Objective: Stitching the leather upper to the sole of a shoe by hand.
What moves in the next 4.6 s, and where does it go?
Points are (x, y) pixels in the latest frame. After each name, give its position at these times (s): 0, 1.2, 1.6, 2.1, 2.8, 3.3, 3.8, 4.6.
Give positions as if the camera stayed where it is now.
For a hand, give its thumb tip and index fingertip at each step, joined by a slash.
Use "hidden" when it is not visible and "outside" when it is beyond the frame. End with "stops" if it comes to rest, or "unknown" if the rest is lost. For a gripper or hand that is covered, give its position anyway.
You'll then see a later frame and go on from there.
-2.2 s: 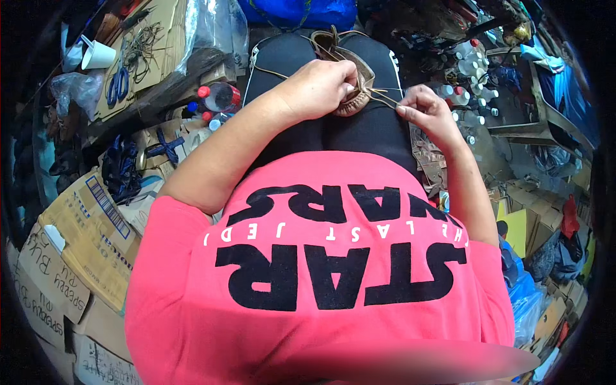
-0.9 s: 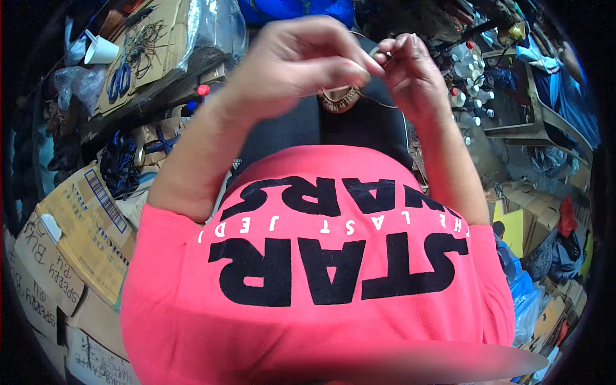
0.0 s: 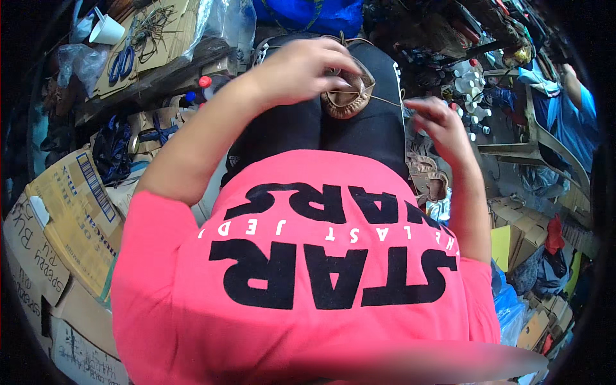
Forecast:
tan stitching thread: (383, 100) (369, 104) (382, 112) (385, 109) (313, 116) (384, 112) (383, 109) (374, 102)
left hand: (339, 83)/(357, 70) (350, 99)/(365, 99) (311, 104)/(308, 92) (239, 1)/(227, 31) (372, 95)/(368, 85) (381, 96)/(374, 92) (374, 91)/(375, 90) (371, 94)/(376, 94)
right hand: (415, 121)/(406, 104) (382, 108)/(373, 103) (448, 99)/(436, 101) (434, 155)/(442, 165) (374, 103)/(384, 101) (392, 123)/(409, 130) (417, 117)/(417, 121) (395, 117)/(385, 101)

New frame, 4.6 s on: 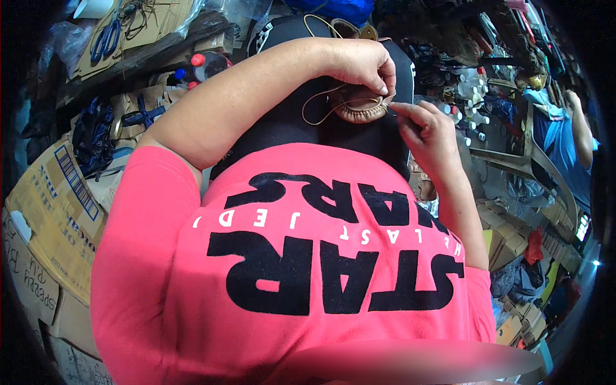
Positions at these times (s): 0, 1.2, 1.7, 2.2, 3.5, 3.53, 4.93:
brown leather moccasin shoe: (362, 90) (360, 80) (363, 82) (363, 81) (365, 82) (364, 82) (370, 81)
tan stitching thread: (383, 104) (336, 90) (371, 95) (369, 98) (374, 99) (374, 99) (382, 101)
left hand: (382, 94)/(386, 95) (331, 9)/(341, 15) (344, 91)/(355, 86) (345, 90)/(359, 89) (356, 98)/(361, 91) (358, 98)/(362, 91) (361, 100)/(362, 97)
right hand: (404, 124)/(396, 105) (393, 117)/(389, 106) (401, 126)/(386, 106) (406, 117)/(385, 102) (383, 109)/(379, 99) (382, 108)/(379, 99) (394, 110)/(394, 107)

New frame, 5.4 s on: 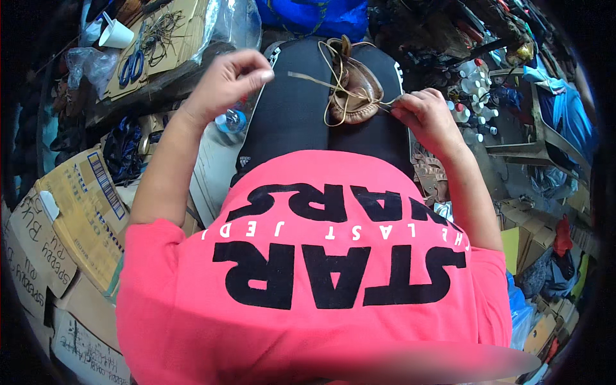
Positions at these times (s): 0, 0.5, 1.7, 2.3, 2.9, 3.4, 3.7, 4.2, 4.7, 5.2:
tan stitching thread: (348, 93) (377, 102) (365, 94) (388, 104) (382, 109) (380, 116) (369, 105) (382, 105) (394, 102) (341, 86)
steel sewing needle: hidden hidden hidden (381, 88) (375, 99) (370, 107) hidden hidden hidden hidden
left hand: (265, 77)/(266, 78) (382, 94)/(368, 85) (98, 71)/(92, 72) (364, 89)/(367, 82) (363, 96)/(368, 94) (356, 107)/(369, 105) (358, 92)/(363, 77) (266, 18)/(274, 44) (236, 24)/(241, 31) (337, 50)/(322, 39)
right hand: (399, 111)/(398, 110) (396, 110)/(391, 111) (501, 173)/(502, 169) (394, 96)/(391, 85) (381, 109)/(379, 100) (386, 111)/(379, 108) (384, 111)/(381, 106) (454, 149)/(454, 152) (492, 142)/(489, 130) (366, 92)/(370, 83)

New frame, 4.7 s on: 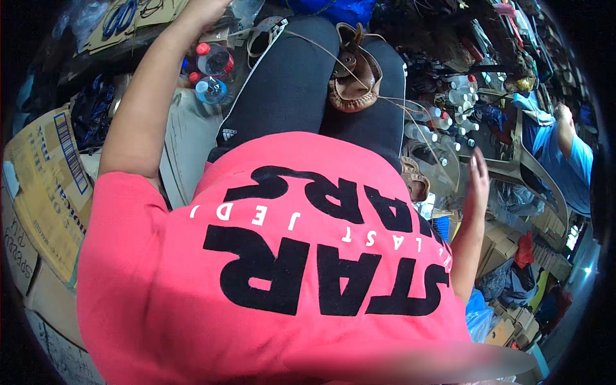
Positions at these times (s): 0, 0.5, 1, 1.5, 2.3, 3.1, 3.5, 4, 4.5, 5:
brown leather moccasin shoe: (354, 73) (353, 77) (345, 64) (359, 48) (377, 47) (365, 49) (358, 53) (357, 58) stops
tan stitching thread: (391, 100) (344, 73) (323, 64) (318, 51) (334, 45) (310, 28) (388, 81) (388, 81) (376, 73) (369, 72)
steel sewing needle: hidden hidden hidden hidden hidden hidden (401, 77) (386, 72) (381, 73) hidden
left hand: outside (345, 37)/(330, 22) (327, 35)/(316, 21) (329, 8)/outside (308, 5)/outside (360, 95)/(362, 78) (359, 58)/(374, 55) (360, 65)/(374, 60) (363, 66)/(374, 62) (354, 47)/(367, 43)
right hand: (475, 156)/(474, 145) (369, 85)/(374, 76) (362, 83)/(371, 87) (383, 75)/(380, 84) (394, 69)/(390, 77) (392, 88)/(406, 96) (416, 93)/(411, 84) (400, 81)/(395, 74) (393, 79)/(384, 73) (384, 82)/(381, 73)

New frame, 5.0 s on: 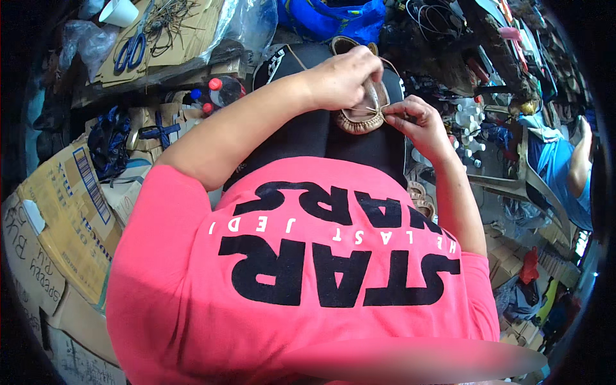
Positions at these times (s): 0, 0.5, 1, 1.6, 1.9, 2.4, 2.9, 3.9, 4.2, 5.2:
tan stitching thread: (375, 112) (365, 109) (373, 115) (374, 116) (375, 118) (374, 115) (370, 116) (391, 124) (384, 123) (379, 119)
steel sewing needle: hidden hidden hidden hidden hidden hidden hidden (404, 118) (389, 119) hidden
left hand: (361, 87)/(373, 83) (337, 106)/(350, 103) (348, 107)/(361, 107) (349, 107)/(364, 110) (360, 107)/(368, 106) (354, 110)/(356, 105) (355, 109)/(355, 105) (357, 114)/(356, 110) (355, 116)/(354, 113) (349, 111)/(355, 113)
right hand: (389, 120)/(386, 111) (394, 134)/(382, 119) (401, 128)/(381, 115) (394, 127)/(380, 115) (389, 126)/(377, 113) (381, 126)/(377, 111) (386, 122)/(388, 120) (418, 124)/(421, 121) (400, 121)/(402, 116) (394, 122)/(395, 118)

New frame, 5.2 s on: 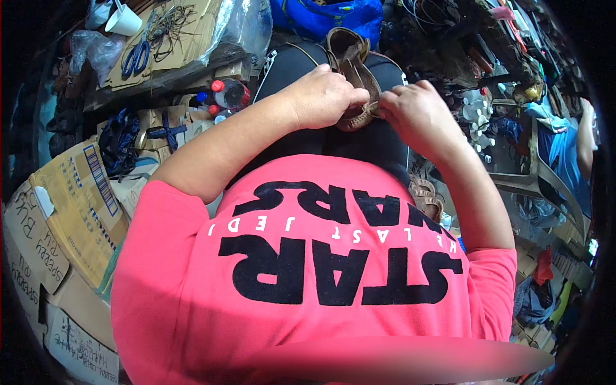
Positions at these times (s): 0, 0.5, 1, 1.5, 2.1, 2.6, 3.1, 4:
brown leather moccasin shoe: (356, 81) (351, 84) (351, 84) (351, 84) (349, 96) (350, 93) (349, 92) (343, 87)
tan stitching thread: (373, 110) (348, 101) (373, 122) (359, 106) (386, 119) (378, 118) (375, 124) (374, 114)
steel sewing needle: hidden hidden hidden hidden (378, 105) (370, 106) (364, 112) hidden
left hand: (343, 104)/(350, 105) (250, 85)/(254, 84) (326, 119)/(319, 129) (88, 55)/(80, 52) (358, 101)/(364, 94) (362, 105)/(368, 103) (350, 114)/(366, 111) (269, 60)/(268, 70)
right hand: (388, 112)/(389, 107) (425, 124)/(422, 122) (442, 100)/(422, 119) (479, 192)/(483, 191) (390, 110)/(385, 102) (376, 115)/(375, 106) (384, 117)/(372, 115) (468, 151)/(459, 147)

